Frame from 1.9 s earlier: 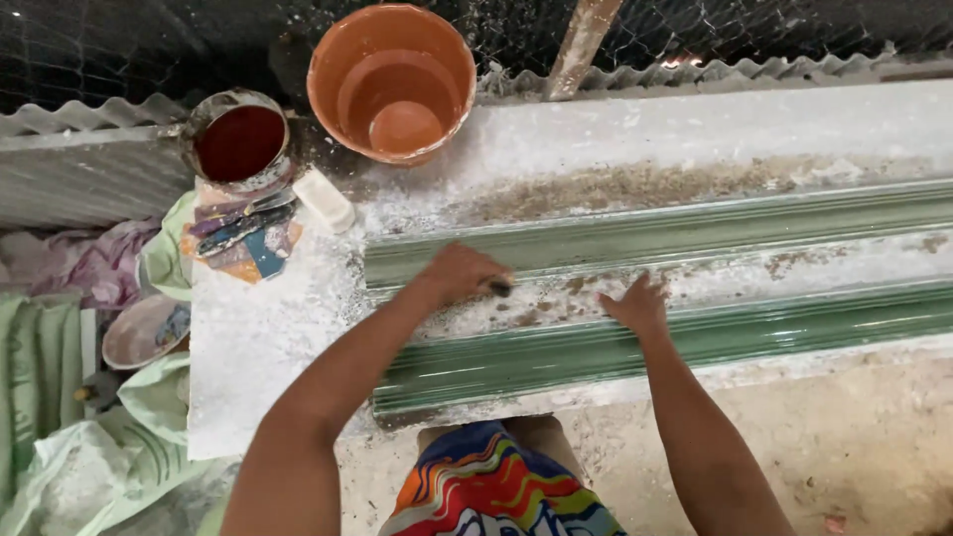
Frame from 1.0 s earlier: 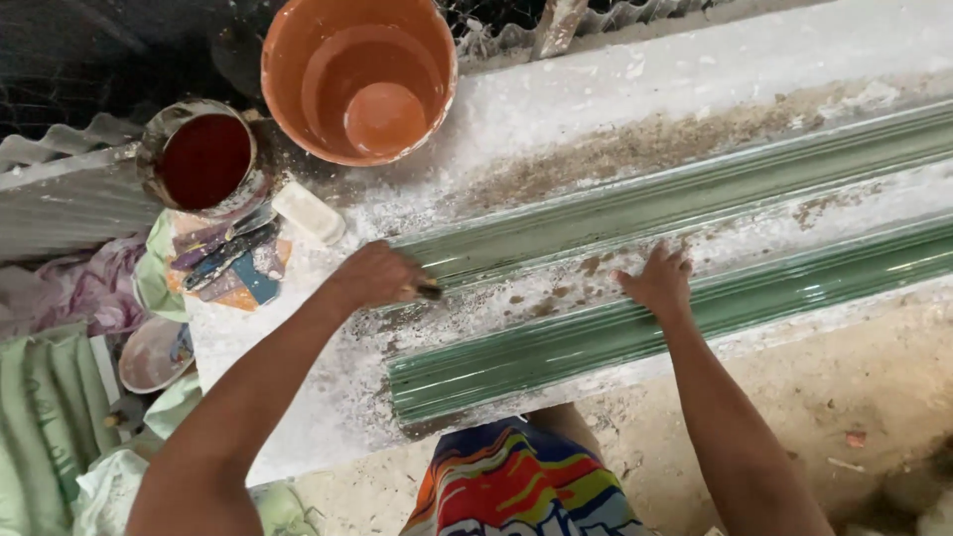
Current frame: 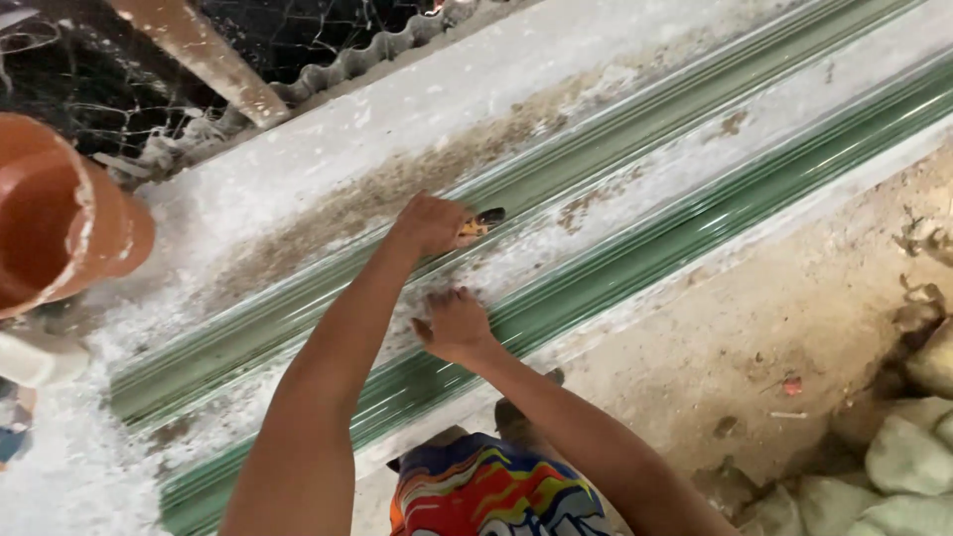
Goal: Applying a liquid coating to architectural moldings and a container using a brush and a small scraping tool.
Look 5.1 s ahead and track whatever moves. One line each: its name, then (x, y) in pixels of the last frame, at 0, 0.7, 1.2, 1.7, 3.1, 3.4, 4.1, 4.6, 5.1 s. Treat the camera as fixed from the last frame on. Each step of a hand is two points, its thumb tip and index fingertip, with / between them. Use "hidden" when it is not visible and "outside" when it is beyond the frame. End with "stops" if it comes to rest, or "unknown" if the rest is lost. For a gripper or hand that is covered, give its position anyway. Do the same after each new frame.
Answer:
wooden paintbrush with black-tipped handle: (468, 228) (619, 125) (742, 72) (836, 28) outside outside outside outside (702, 42)
left hand: (472, 242)/(467, 222) (621, 147)/(609, 128) (745, 90)/(736, 75) (840, 44)/(821, 33) outside outside outside outside (711, 51)/(706, 23)
right hand: (420, 321)/(445, 293) (628, 199)/(638, 168) (686, 200)/(671, 176) (918, 77)/(916, 58) (887, 15)/outside (895, 11)/outside outside outside (871, 20)/(865, 24)

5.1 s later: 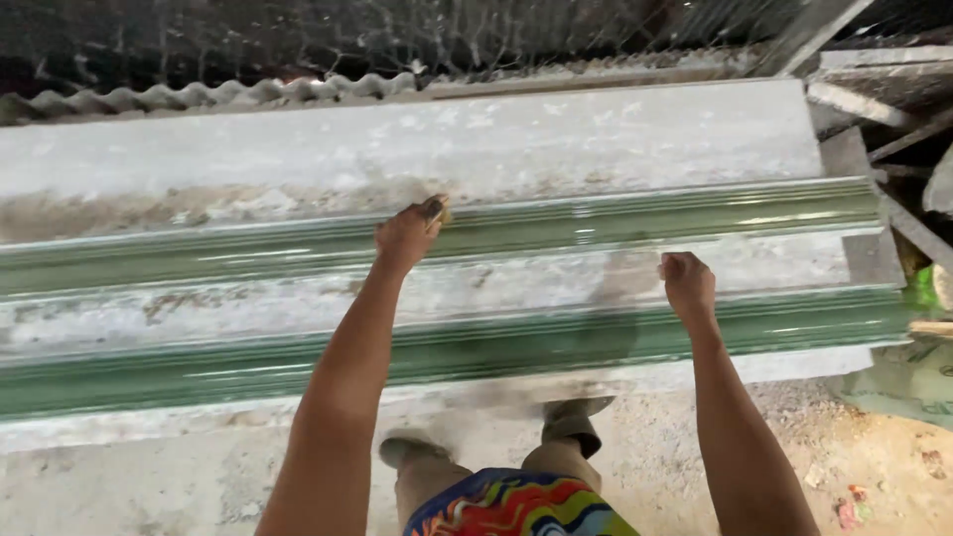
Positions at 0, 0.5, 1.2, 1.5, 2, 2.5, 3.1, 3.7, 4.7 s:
wooden paintbrush with black-tipped handle: (433, 214) (239, 252) (64, 290) outside outside outside outside (140, 267) (533, 250)
left hand: (442, 226)/(445, 199) (242, 261)/(238, 232) (56, 308)/(51, 285) outside outside outside outside (151, 274)/(150, 271) (543, 255)/(530, 248)
right hand: (667, 262)/(671, 263) (390, 314)/(393, 316) (176, 387)/(199, 350) (207, 363)/(253, 336) (285, 332)/(353, 322) (270, 346)/(343, 333) (263, 342)/(332, 327) (232, 362)/(275, 331) (648, 352)/(653, 339)

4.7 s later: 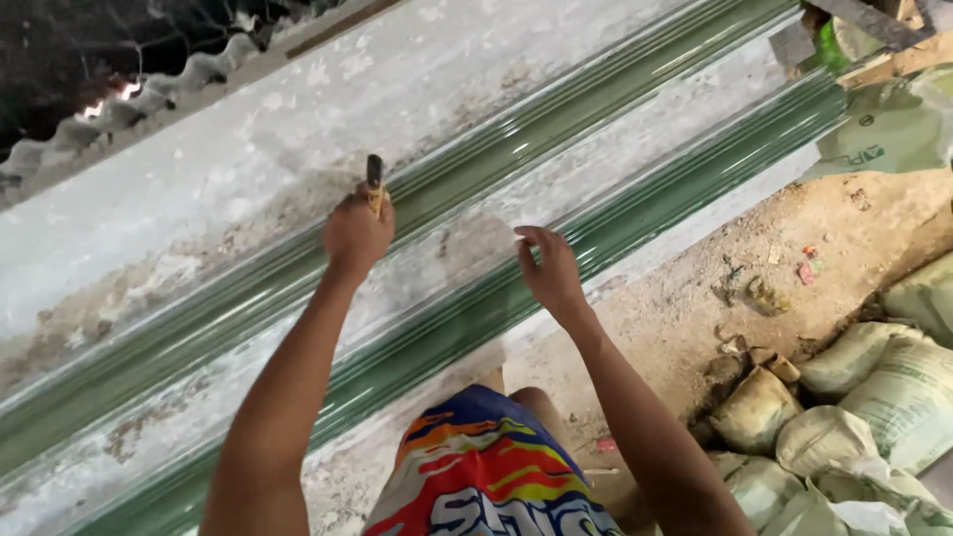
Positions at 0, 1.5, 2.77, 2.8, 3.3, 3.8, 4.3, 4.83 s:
wooden paintbrush with black-tipped handle: (374, 195) (716, 10) (443, 196) (429, 199) (275, 267) (61, 410) outside outside
left hand: (386, 196)/(371, 195) (726, 11)/(709, 15) (454, 185)/(426, 191) (441, 189)/(419, 200) (285, 265)/(261, 269) (83, 405)/(68, 416) outside outside
right hand: (519, 246)/(518, 231) (668, 131)/(705, 96) (655, 111)/(703, 63) (656, 107)/(705, 62) (428, 260)/(432, 252) (217, 410)/(216, 398) (55, 521)/(66, 506) outside

